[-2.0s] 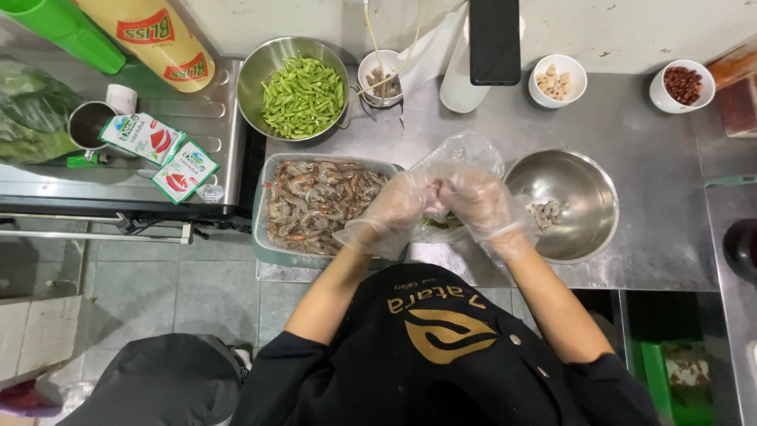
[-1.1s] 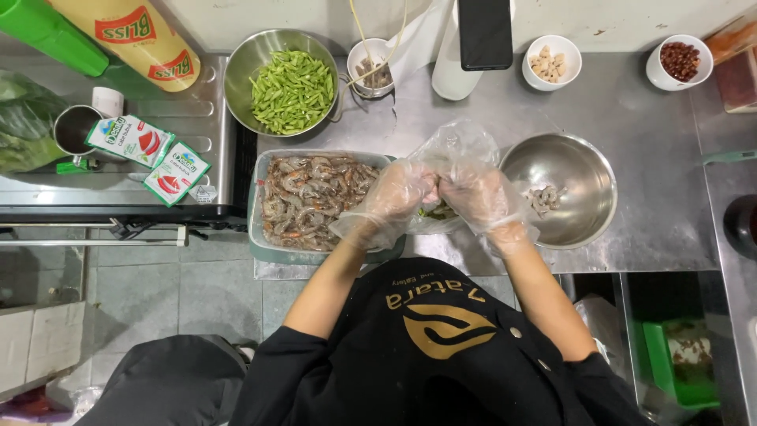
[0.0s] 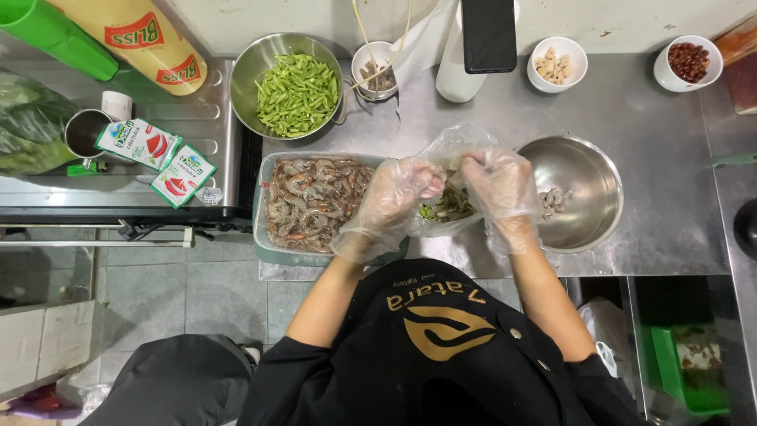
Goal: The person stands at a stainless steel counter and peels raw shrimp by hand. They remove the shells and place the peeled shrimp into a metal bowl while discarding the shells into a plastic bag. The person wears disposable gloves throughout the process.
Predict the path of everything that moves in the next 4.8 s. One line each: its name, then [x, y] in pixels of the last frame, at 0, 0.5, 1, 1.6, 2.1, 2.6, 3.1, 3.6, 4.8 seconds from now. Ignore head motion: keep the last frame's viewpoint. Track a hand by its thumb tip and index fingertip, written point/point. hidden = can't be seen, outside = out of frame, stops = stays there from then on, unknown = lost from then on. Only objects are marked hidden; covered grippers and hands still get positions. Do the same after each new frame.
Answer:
raw shrimp: [440, 179] [450, 172] [540, 203] hidden hidden hidden hidden hidden hidden
raw shrimp: hidden hidden hidden hidden [349, 198] [396, 171] [440, 160] [406, 155] [423, 171]
left hand: [437, 175]/[442, 167] [449, 180]/[447, 166] [348, 204]/[349, 216] [337, 215]/[335, 215] [357, 202]/[353, 189] [399, 181]/[400, 156] [425, 168]/[440, 166] [422, 159]/[420, 155] [444, 182]/[448, 169]
right hand: [448, 165]/[452, 166] [442, 180]/[439, 169] [578, 186]/[575, 185] [470, 178]/[467, 161] [357, 205]/[354, 197] [405, 169]/[393, 171] [497, 162]/[468, 156] [437, 193]/[431, 184] [428, 188]/[420, 170]

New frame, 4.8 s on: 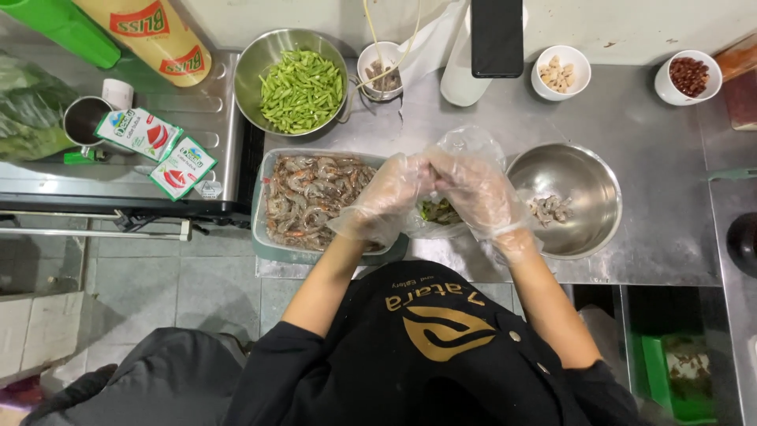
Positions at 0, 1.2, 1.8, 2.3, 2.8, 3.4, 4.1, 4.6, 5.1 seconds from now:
raw shrimp: hidden hidden [390, 171] [437, 163] [448, 162] [462, 172] [475, 194] [497, 180] hidden
left hand: [451, 185]/[455, 171] [317, 215]/[322, 225] [387, 180]/[392, 174] [446, 177]/[449, 166] [461, 202]/[463, 159] [459, 183]/[463, 169] [482, 205]/[480, 207] [514, 180]/[513, 191] [391, 188]/[382, 190]
right hand: [434, 190]/[427, 172] [474, 201]/[483, 171] [414, 184]/[414, 155] [468, 189]/[475, 179] [476, 170]/[466, 154] [466, 194]/[471, 158] [489, 195]/[483, 192] [502, 196]/[507, 179] [445, 209]/[447, 193]

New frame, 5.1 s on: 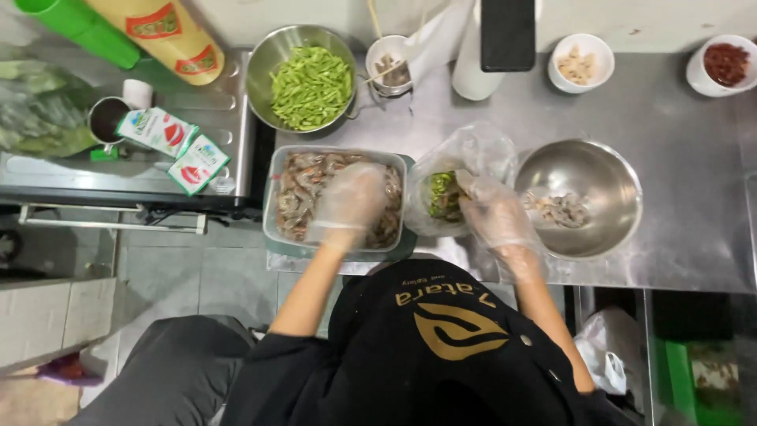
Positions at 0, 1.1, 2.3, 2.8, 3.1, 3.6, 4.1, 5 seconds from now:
raw shrimp: hidden [307, 204] [328, 199] [355, 192] [352, 190] [346, 188] [382, 174] [423, 171]
left hand: [396, 180]/[387, 183] [318, 204]/[317, 197] [338, 207]/[325, 187] [368, 200]/[366, 185] [381, 190]/[374, 184] [354, 192]/[361, 181] [388, 180]/[379, 175] [439, 179]/[427, 158]
right hand: [448, 202]/[451, 185] [357, 229]/[361, 223] [344, 186]/[342, 172] [367, 127]/[308, 130] [362, 120]/[351, 120] [362, 141]/[360, 115] [381, 184]/[377, 172] [447, 185]/[451, 178]

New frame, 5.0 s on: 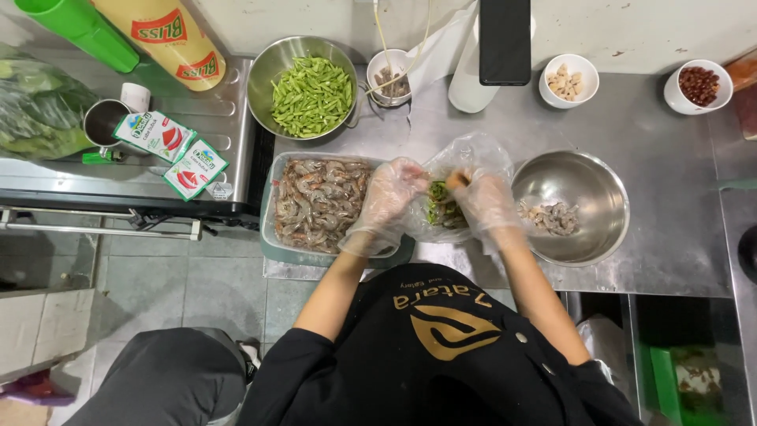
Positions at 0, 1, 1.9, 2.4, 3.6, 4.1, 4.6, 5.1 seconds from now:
raw shrimp: [423, 180] [415, 157] [549, 214] hidden hidden hidden hidden hidden
raw shrimp: hidden hidden hidden hidden [391, 188] [449, 186] [476, 183] [459, 185]
left hand: [439, 188]/[428, 168] [423, 164]/[407, 150] [356, 195]/[360, 205] [360, 208]/[356, 212] [400, 194]/[403, 191] [462, 189]/[454, 191] [488, 195]/[491, 181] [475, 176]/[474, 170]
right hand: [446, 193]/[450, 187] [451, 202]/[451, 199] [579, 205]/[585, 193] [516, 192]/[518, 177] [395, 201]/[382, 188] [479, 186]/[474, 180] [474, 196]/[469, 191] [463, 195]/[461, 200]

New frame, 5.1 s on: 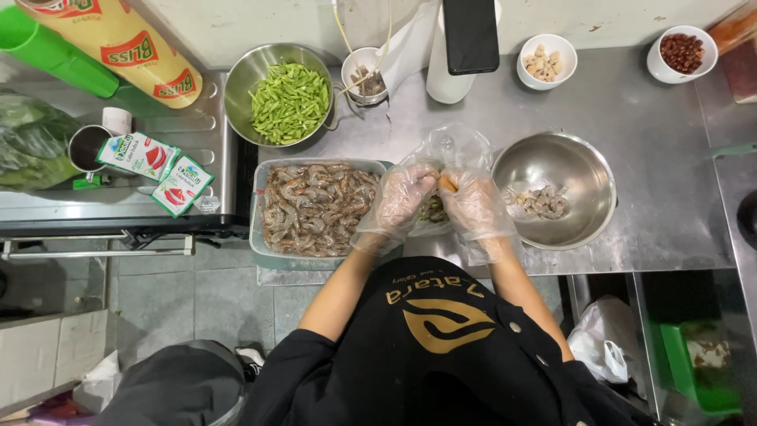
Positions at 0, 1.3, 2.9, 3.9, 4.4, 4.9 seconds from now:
raw shrimp: hidden hidden [328, 174] [437, 149] [448, 161] hidden
left hand: [448, 169]/[448, 163] [312, 198]/[324, 187] [346, 174]/[348, 178] [454, 158]/[445, 149] [460, 167]/[451, 142] [331, 198]/[321, 195]
right hand: [443, 189]/[442, 194] [536, 193]/[537, 182] [351, 180]/[354, 188] [415, 187]/[433, 186] [436, 170]/[451, 170] [426, 183]/[427, 171]

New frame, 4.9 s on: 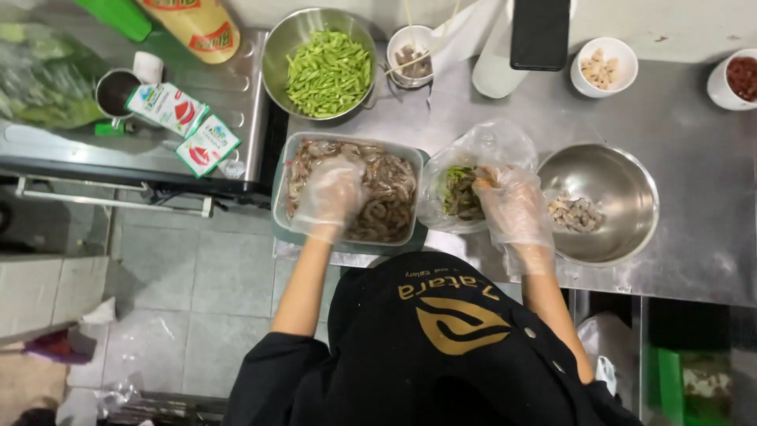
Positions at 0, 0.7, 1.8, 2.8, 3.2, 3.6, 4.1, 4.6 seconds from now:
raw shrimp: hidden [400, 187] [496, 186] [485, 160] [488, 167] [586, 178] hidden hidden
left hand: [362, 183]/[352, 178] [421, 183]/[415, 176] [505, 204]/[505, 175] [492, 166]/[501, 155] [493, 167]/[502, 149] [590, 175]/[593, 174] [390, 179]/[380, 170] [355, 201]/[352, 201]
right hand: [470, 183]/[473, 170] [446, 200]/[446, 182] [518, 184]/[512, 176] [501, 200]/[499, 194] [484, 190]/[484, 190] [476, 184]/[481, 184] [470, 189]/[469, 180] [446, 196]/[441, 200]

